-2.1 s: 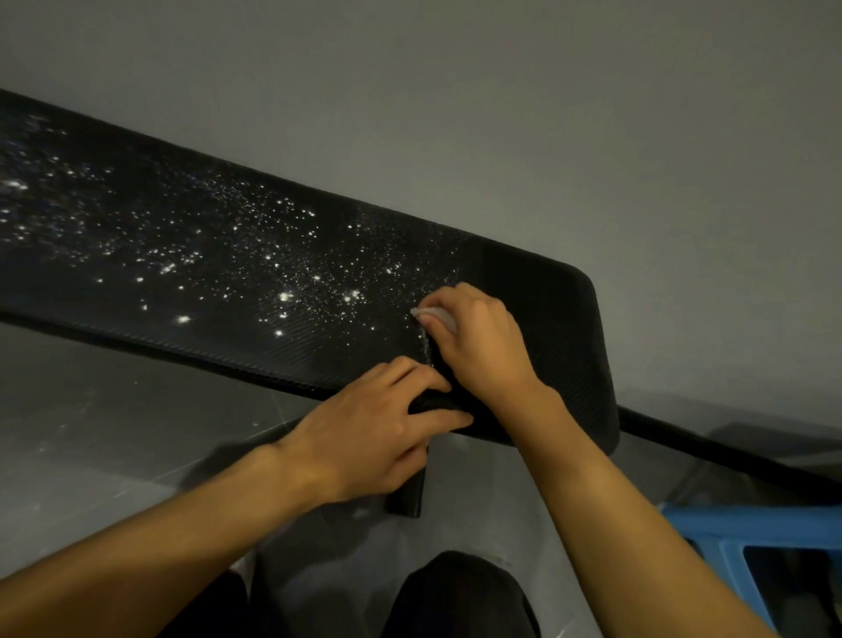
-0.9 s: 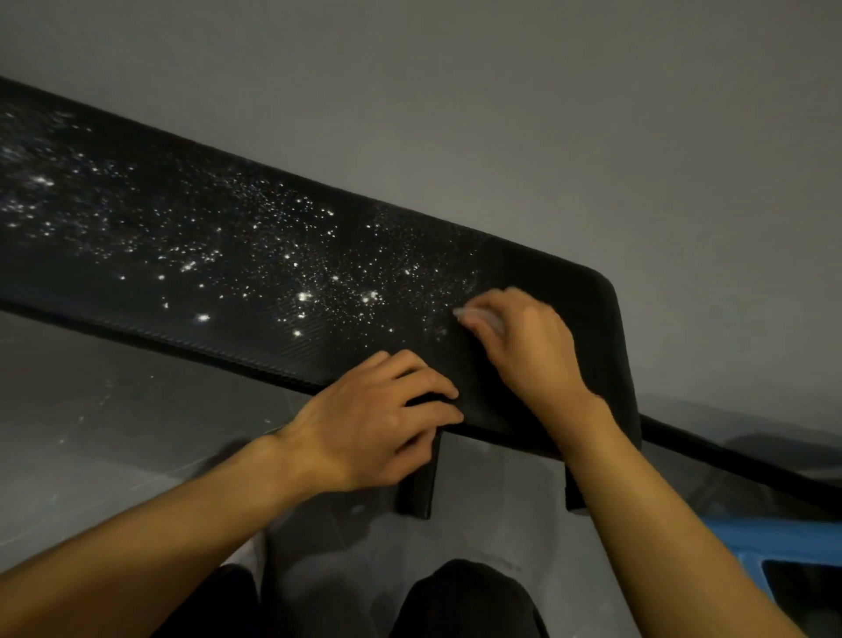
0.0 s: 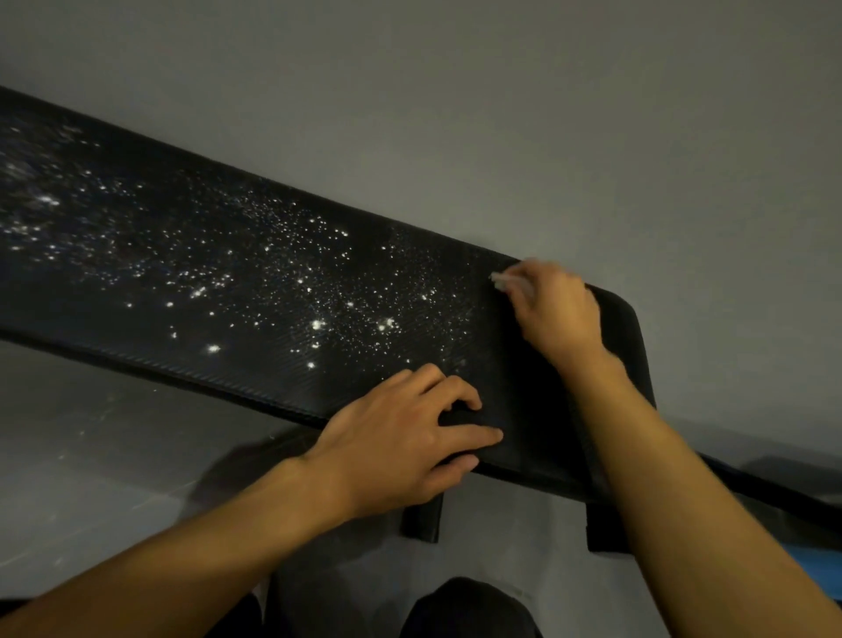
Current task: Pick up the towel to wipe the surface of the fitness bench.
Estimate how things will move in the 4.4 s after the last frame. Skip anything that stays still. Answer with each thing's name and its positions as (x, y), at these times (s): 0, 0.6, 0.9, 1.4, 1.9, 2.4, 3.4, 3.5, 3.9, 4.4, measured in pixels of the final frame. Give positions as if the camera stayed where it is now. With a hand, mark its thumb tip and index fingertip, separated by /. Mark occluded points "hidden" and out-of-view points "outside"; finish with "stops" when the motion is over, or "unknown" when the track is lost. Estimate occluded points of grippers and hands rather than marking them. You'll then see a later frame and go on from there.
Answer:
small white towel: (516, 283) (493, 264) (485, 257) (480, 286) (465, 279) (474, 308) (477, 317) (476, 358) (471, 328) (464, 353)
left hand: (475, 455)/(497, 427) (475, 455)/(497, 427) (474, 454)/(496, 428) (475, 452)/(496, 427) (475, 453)/(497, 425) (475, 454)/(497, 423) (428, 457)/(457, 440) (419, 455)/(450, 438) (416, 449)/(450, 437) (423, 447)/(450, 435)
right hand: (502, 278)/(502, 273) (476, 260)/(480, 253) (473, 252)/(477, 246) (463, 285)/(466, 272) (454, 275)/(456, 263) (460, 306)/(462, 290) (458, 316)/(460, 303) (458, 358)/(456, 343) (451, 326)/(453, 313) (449, 356)/(444, 339)

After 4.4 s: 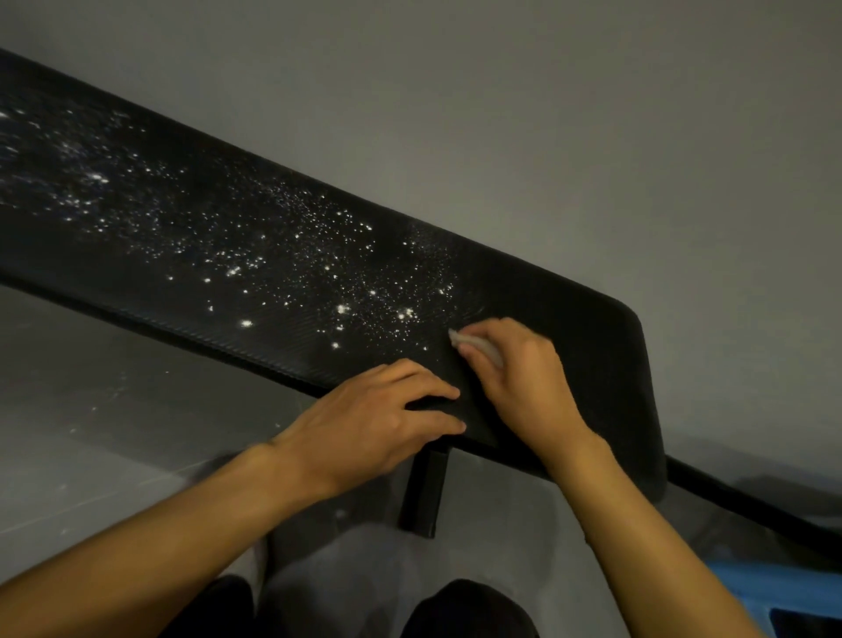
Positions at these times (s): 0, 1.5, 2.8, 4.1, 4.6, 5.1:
small white towel: (479, 345) (453, 282) (482, 291) (421, 296) (411, 336) (425, 371)
left hand: (437, 427)/(463, 419) (437, 424)/(458, 412) (438, 426)/(460, 414) (414, 414)/(433, 399) (410, 416)/(431, 401) (400, 413)/(419, 405)
right hand: (464, 346)/(460, 331) (436, 280)/(437, 269) (468, 288)/(475, 282) (403, 297)/(403, 286) (397, 335)/(387, 326) (411, 377)/(399, 361)

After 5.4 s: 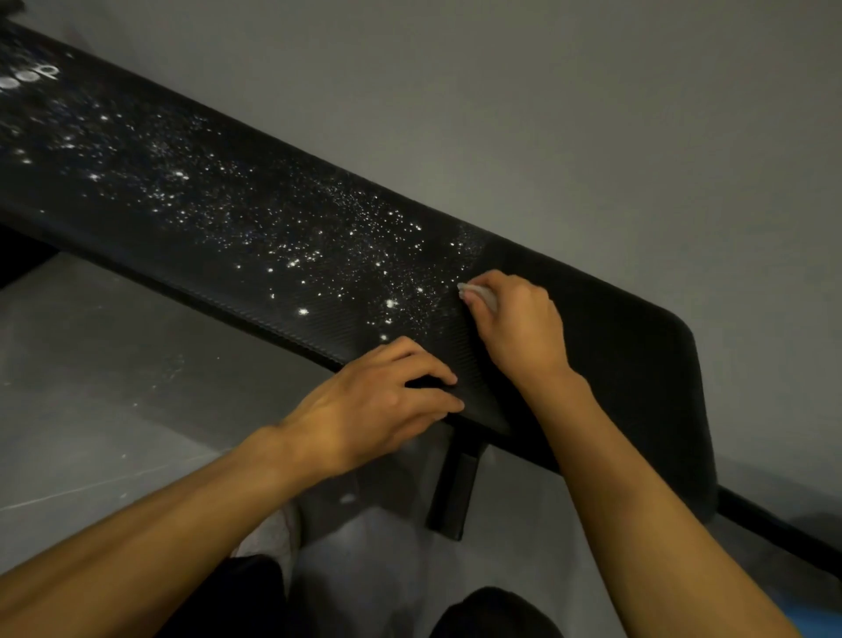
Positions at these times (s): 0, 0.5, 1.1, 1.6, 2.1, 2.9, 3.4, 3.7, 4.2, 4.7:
small white towel: (482, 293) (479, 241) (462, 257) (473, 263) (466, 304) (433, 329) (427, 330) (413, 289) (394, 322) (400, 346)
left hand: (443, 407)/(459, 398) (440, 399)/(453, 385) (437, 398)/(453, 384) (439, 399)/(454, 386) (438, 399)/(453, 385) (432, 402)/(448, 382) (382, 383)/(404, 355) (384, 380)/(404, 356) (364, 398)/(392, 363) (342, 380)/(380, 360)
right hand: (464, 292)/(469, 282) (469, 239)/(475, 234) (447, 258)/(446, 246) (458, 263)/(458, 250) (452, 304)/(448, 293) (420, 329)/(411, 316) (411, 335)/(405, 319) (398, 291)/(397, 276) (378, 326)/(371, 311) (383, 352)/(381, 337)

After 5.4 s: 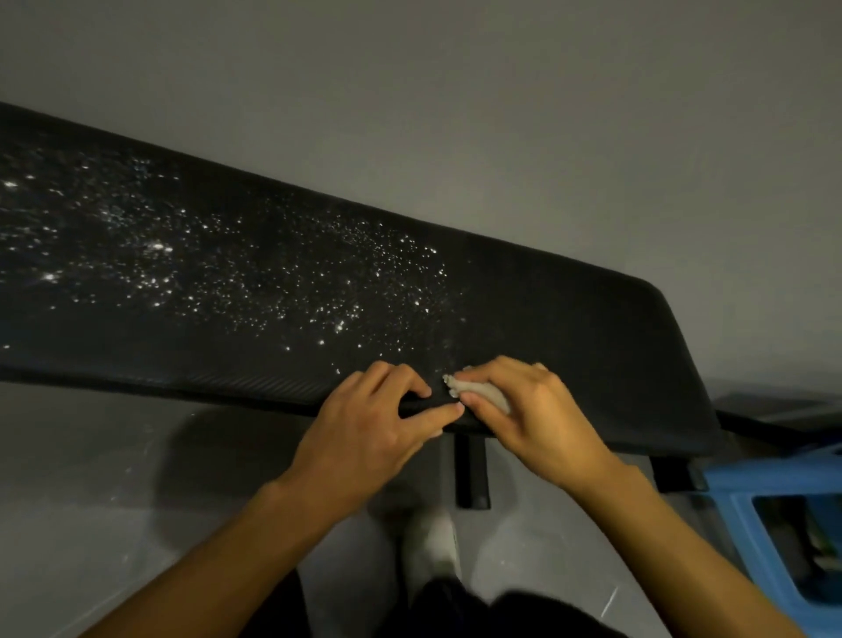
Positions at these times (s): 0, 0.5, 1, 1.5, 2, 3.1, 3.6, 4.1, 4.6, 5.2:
small white towel: (480, 391) (475, 323) (488, 409) (478, 393) (471, 349) (470, 258) (450, 237) (439, 235) (436, 242) (448, 271)
right hand: (466, 393)/(455, 375) (464, 327)/(456, 310) (472, 414)/(455, 398) (468, 396)/(452, 380) (458, 349)/(447, 338) (457, 259)/(458, 248) (437, 237)/(441, 229) (427, 235)/(426, 227) (418, 241)/(416, 234) (432, 273)/(430, 265)

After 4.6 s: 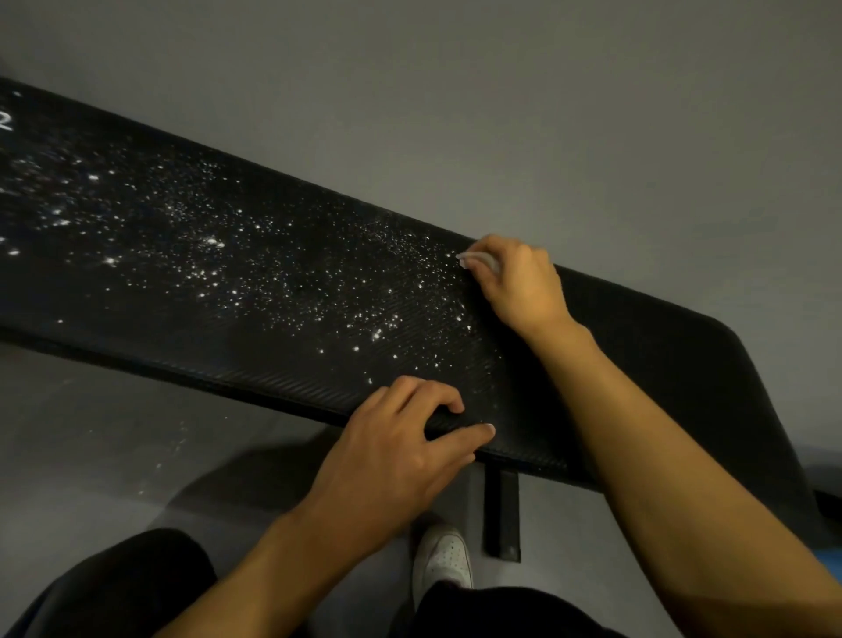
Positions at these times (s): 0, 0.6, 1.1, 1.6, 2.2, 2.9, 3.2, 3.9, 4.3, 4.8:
small white towel: (483, 259) (494, 289) (537, 317) (537, 328) (522, 261) (514, 291) (476, 284) (494, 256) (493, 253) (519, 318)
right hand: (464, 256)/(463, 250) (476, 289)/(475, 282) (534, 279)/(523, 277) (528, 333)/(508, 304) (518, 271)/(515, 255) (498, 288)/(495, 284) (462, 284)/(456, 274) (481, 248)/(480, 244) (479, 245)/(479, 240) (504, 313)/(499, 299)

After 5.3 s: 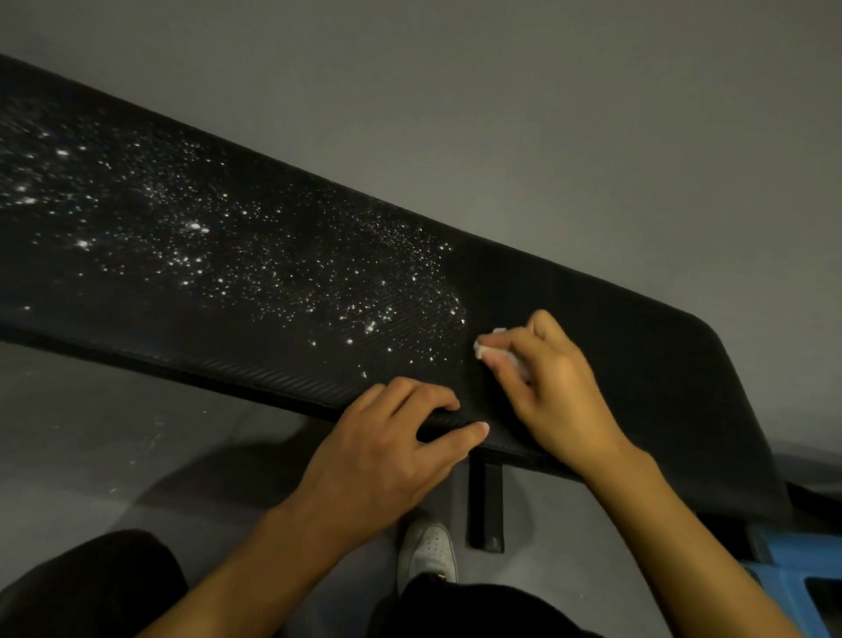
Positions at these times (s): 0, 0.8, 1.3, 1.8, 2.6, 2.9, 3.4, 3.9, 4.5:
small white towel: (503, 354) (488, 305) (486, 285) (477, 300) (470, 250) (457, 288) (460, 289) (464, 291) (462, 282)
right hand: (493, 353)/(481, 335) (476, 299)/(472, 286) (472, 278)/(469, 268) (463, 294)/(457, 283) (455, 242)/(457, 238) (441, 289)/(432, 277) (444, 286)/(437, 281) (448, 285)/(440, 279) (447, 273)/(441, 266)

